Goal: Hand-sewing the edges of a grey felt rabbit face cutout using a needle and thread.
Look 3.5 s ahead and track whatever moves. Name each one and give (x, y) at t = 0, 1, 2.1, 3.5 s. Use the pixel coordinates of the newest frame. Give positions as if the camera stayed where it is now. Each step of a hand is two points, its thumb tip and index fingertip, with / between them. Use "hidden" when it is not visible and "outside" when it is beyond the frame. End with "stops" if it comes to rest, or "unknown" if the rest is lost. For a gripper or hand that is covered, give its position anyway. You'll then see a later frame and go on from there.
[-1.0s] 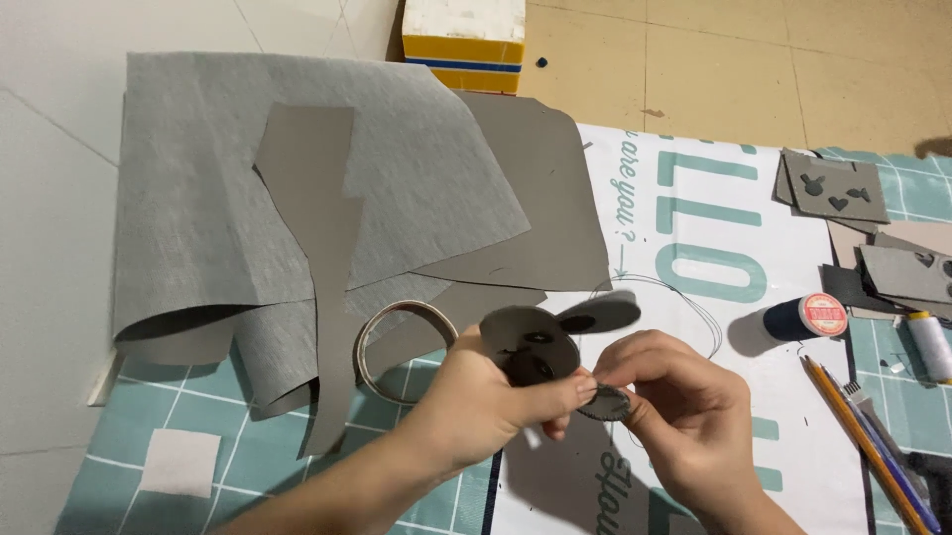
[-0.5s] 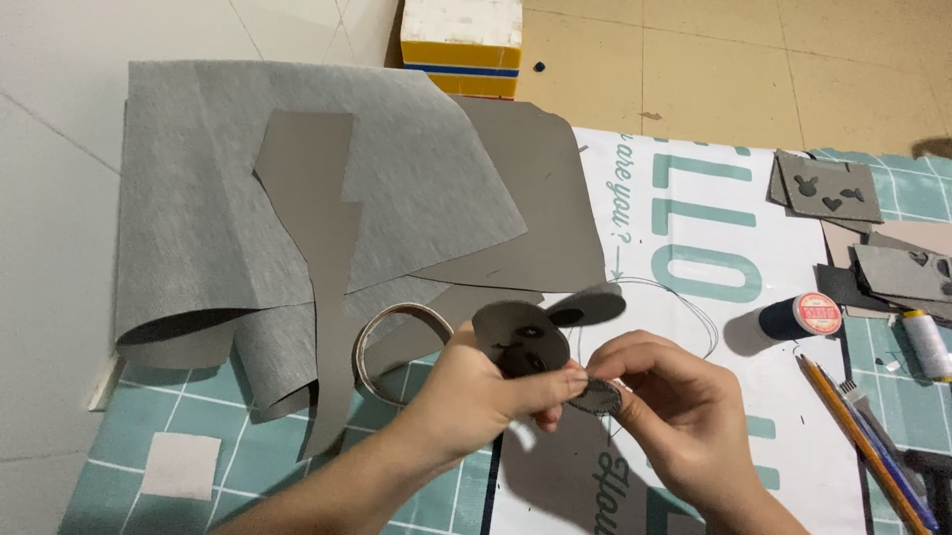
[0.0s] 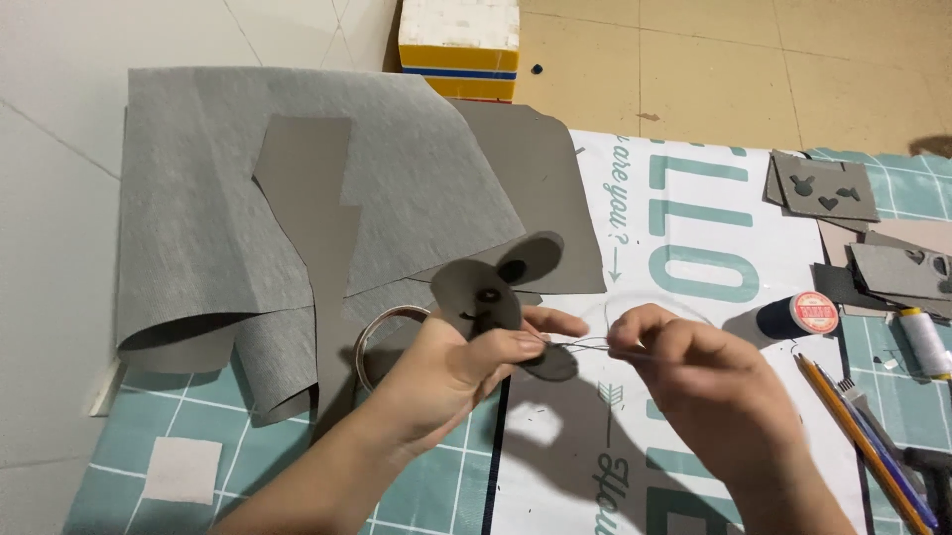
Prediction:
grey felt rabbit face cutout: (488, 303) (529, 336) (534, 344) (514, 318)
sewing needle with dark thread: (617, 349) (580, 385) (587, 382) (793, 341)
left hand: (538, 342)/(532, 340) (572, 370)/(555, 369) (572, 383)/(563, 386) (553, 354)/(516, 362)
right hand: (664, 373)/(664, 389) (632, 339)/(638, 319) (613, 372)/(608, 381) (859, 334)/(845, 299)

